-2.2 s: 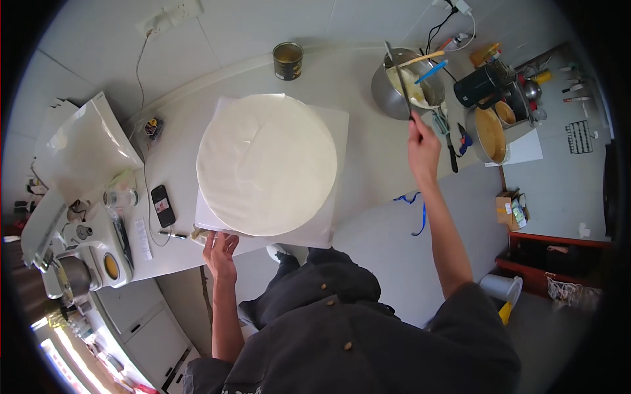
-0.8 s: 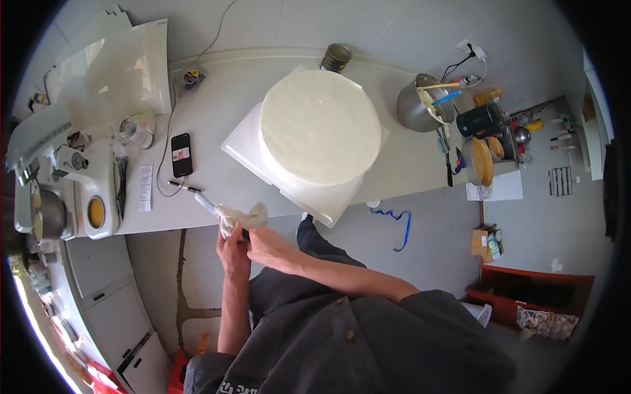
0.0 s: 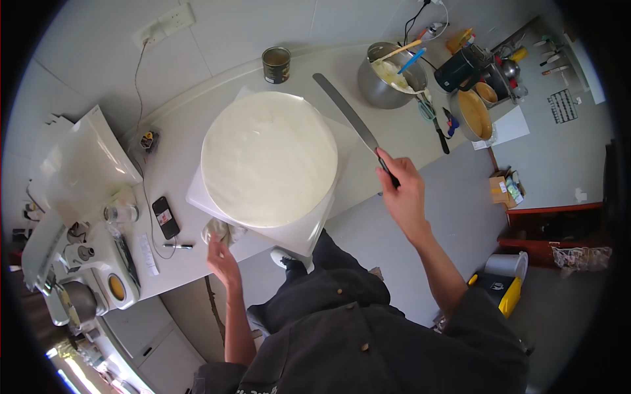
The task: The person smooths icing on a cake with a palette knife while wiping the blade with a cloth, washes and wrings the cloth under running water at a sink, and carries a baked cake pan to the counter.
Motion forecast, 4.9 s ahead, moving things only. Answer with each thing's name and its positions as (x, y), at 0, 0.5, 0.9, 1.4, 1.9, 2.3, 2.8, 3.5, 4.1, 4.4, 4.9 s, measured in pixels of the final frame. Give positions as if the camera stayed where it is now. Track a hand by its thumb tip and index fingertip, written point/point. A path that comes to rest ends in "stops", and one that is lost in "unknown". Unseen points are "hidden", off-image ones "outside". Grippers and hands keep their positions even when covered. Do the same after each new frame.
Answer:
palette knife with black handle: (359, 126) (330, 108) (314, 122) (318, 112) (311, 119) (301, 156) (343, 161) (356, 167) (345, 161) (337, 163) (328, 166)
white iced cake on square board: (269, 161) (269, 160) (271, 158) (269, 158) (267, 157) (267, 157) (271, 157) (271, 159) (275, 157) (281, 155) (281, 155)
left hand: (222, 243)/(209, 232) (255, 232)/(250, 224) (257, 233)/(249, 224) (239, 230)/(233, 224) (229, 235)/(224, 228) (232, 235)/(228, 229) (235, 250)/(232, 247) (194, 208)/(197, 206) (266, 270)/(264, 266) stops
right hand: (382, 172)/(380, 152) (355, 137)/(351, 125) (346, 145)/(339, 134) (347, 142)/(342, 132) (345, 141)/(339, 132) (343, 173)/(335, 164) (380, 193)/(372, 178) (384, 193)/(381, 184) (375, 186)/(372, 179) (369, 184)/(366, 177) (360, 185)/(356, 177)

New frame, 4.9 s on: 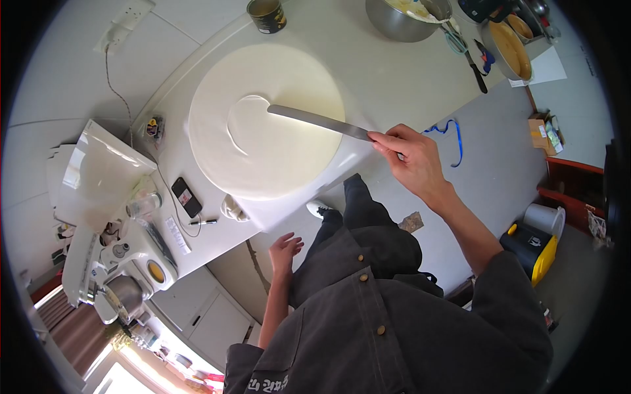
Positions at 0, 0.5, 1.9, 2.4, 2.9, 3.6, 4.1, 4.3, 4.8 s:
palette knife with black handle: (335, 125) (328, 126) (433, 32) (442, 59) (478, 8) (440, 22) (479, 114) (470, 143) (225, 253)
white cloth: (234, 208) (234, 208) (234, 208) (234, 208) (234, 208) (234, 208) (241, 205) (290, 200) (243, 266)
left hand: (295, 239)/(294, 234) (295, 241)/(293, 236) (243, 225)/(257, 204) (244, 227)/(255, 206) (266, 209)/(288, 187) (271, 224)/(268, 219) (263, 210)/(253, 197) (298, 219)/(300, 205) (240, 274)/(237, 258)
right hand: (378, 145)/(372, 135) (372, 144)/(366, 137) (445, 70)/(442, 54) (456, 101)/(453, 82) (492, 5)/(493, 3) (458, 56)/(452, 36) (483, 163)/(484, 145) (460, 213)/(455, 194) (265, 265)/(267, 259)

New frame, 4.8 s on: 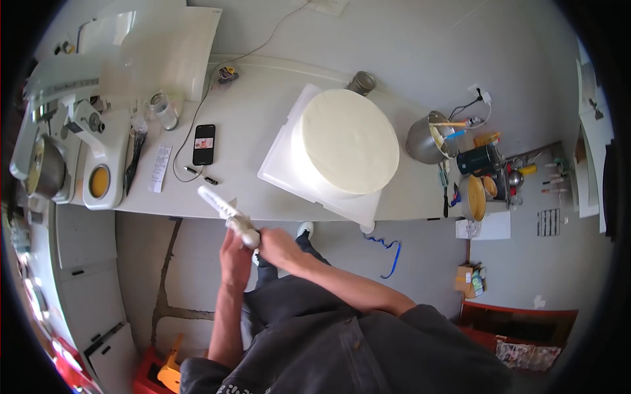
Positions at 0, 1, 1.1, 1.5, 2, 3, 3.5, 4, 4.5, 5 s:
palette knife with black handle: (226, 209) (396, 200) (418, 182) (445, 144) (413, 132) (399, 134) (384, 144) (364, 173) (449, 147) (436, 195)
white cloth: (244, 230) (254, 171) (256, 183) stops
left hand: (239, 233)/(242, 219) (263, 188)/(265, 169) (276, 199)/(276, 179) (281, 180)/(283, 177) (282, 192)/(287, 190) (296, 186)/(291, 180) (297, 186)/(293, 182) (304, 189)/(301, 184) (303, 190)/(299, 186) (298, 192)/(295, 187)
right hand: (260, 243)/(263, 239) (396, 242)/(389, 236) (419, 223)/(412, 212) (447, 176)/(451, 165) (423, 160)/(425, 151) (409, 159)/(411, 151) (400, 171)/(400, 162) (386, 200)/(385, 187) (445, 166)/(447, 159) (436, 220)/(440, 207)

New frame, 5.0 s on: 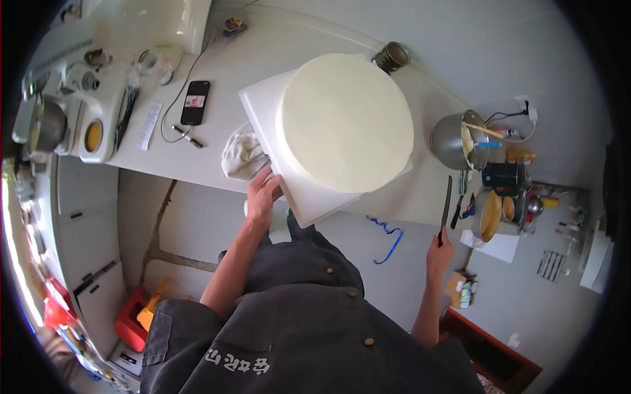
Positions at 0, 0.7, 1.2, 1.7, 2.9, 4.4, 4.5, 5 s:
palette knife with black handle: (446, 210) (280, 162) (281, 145) (289, 144) (304, 154) (297, 163) stops
white iced cake on square board: (344, 125) (318, 133) (320, 132) (320, 132) (318, 131) (317, 131) (317, 130) (320, 126)
left hand: (278, 176)/(279, 167) (255, 164)/(283, 159) (257, 166)/(292, 167) (259, 168)/(292, 167) (249, 161)/(277, 151) (253, 161)/(280, 156) (257, 163)/(277, 155) (255, 159)/(285, 156)
right hand: (437, 238)/(446, 226) (326, 177)/(286, 160) (304, 153)/(289, 141) (314, 150)/(305, 144) (325, 168)/(317, 159) (315, 176)/(315, 172) stops

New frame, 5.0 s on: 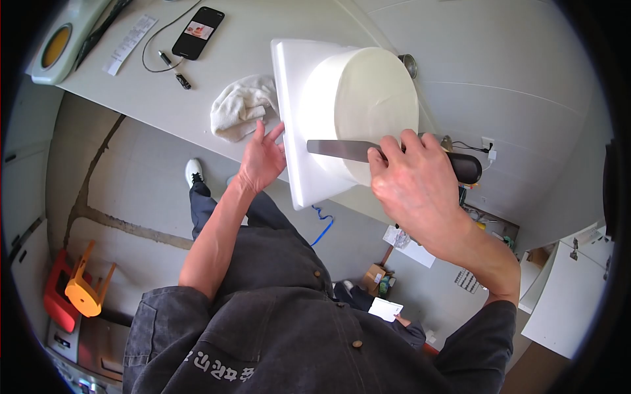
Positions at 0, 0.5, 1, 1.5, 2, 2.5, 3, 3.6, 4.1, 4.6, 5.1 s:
palette knife with black handle: (377, 153) (380, 155) (382, 157) (381, 159) (379, 160) (377, 155) (381, 155) (383, 156) (383, 159) (385, 165) (425, 215)
left hand: (264, 121)/(297, 128) (258, 124)/(289, 122) (266, 125)/(296, 128) (263, 121)/(298, 123) (274, 132)/(303, 134) (269, 129)/(293, 127) (268, 128)/(296, 129) (266, 124)/(295, 126) (273, 126)/(302, 130) (269, 124)/(300, 129) (274, 130)/(298, 133)
right hand: (394, 171)/(397, 168) (396, 173)/(398, 169) (397, 176)/(398, 170) (396, 177)/(398, 173) (394, 181)/(398, 176) (392, 175)/(395, 171) (394, 179)/(397, 177) (395, 180)/(398, 177) (394, 184)/(397, 179) (393, 188)/(395, 184) (436, 219)/(428, 211)

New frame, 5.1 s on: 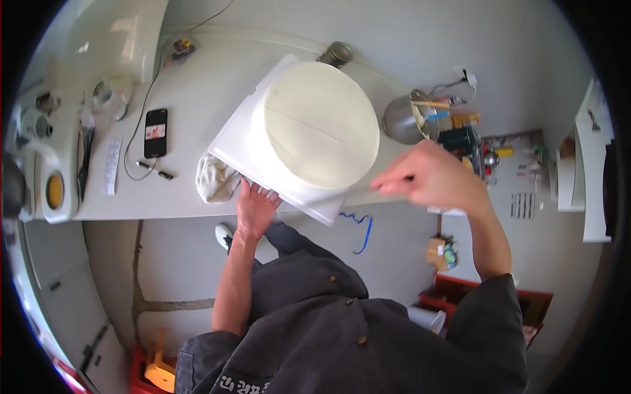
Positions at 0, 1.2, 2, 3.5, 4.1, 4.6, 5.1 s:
palette knife with black handle: (375, 188) (427, 145) (382, 178) (385, 187) (429, 139) (415, 203) (395, 243)
white cloth: (215, 179) (215, 179) (215, 179) (215, 179) (215, 179) (215, 179) (230, 174)
white iced cake on square board: (317, 127) (291, 123) (335, 129) (329, 128) (315, 128) stops
left hand: (244, 178)/(266, 170) (237, 204)/(232, 202) (328, 212)/(320, 206) (338, 197)/(327, 193) (313, 205)/(296, 203) (274, 209)/(266, 203) (220, 202)/(232, 173)
right hand: (389, 186)/(377, 183) (422, 168)/(427, 154) (383, 198)/(389, 180) (391, 207)/(394, 190) (427, 159)/(430, 146) (415, 218)/(418, 206) (396, 260)/(396, 249)

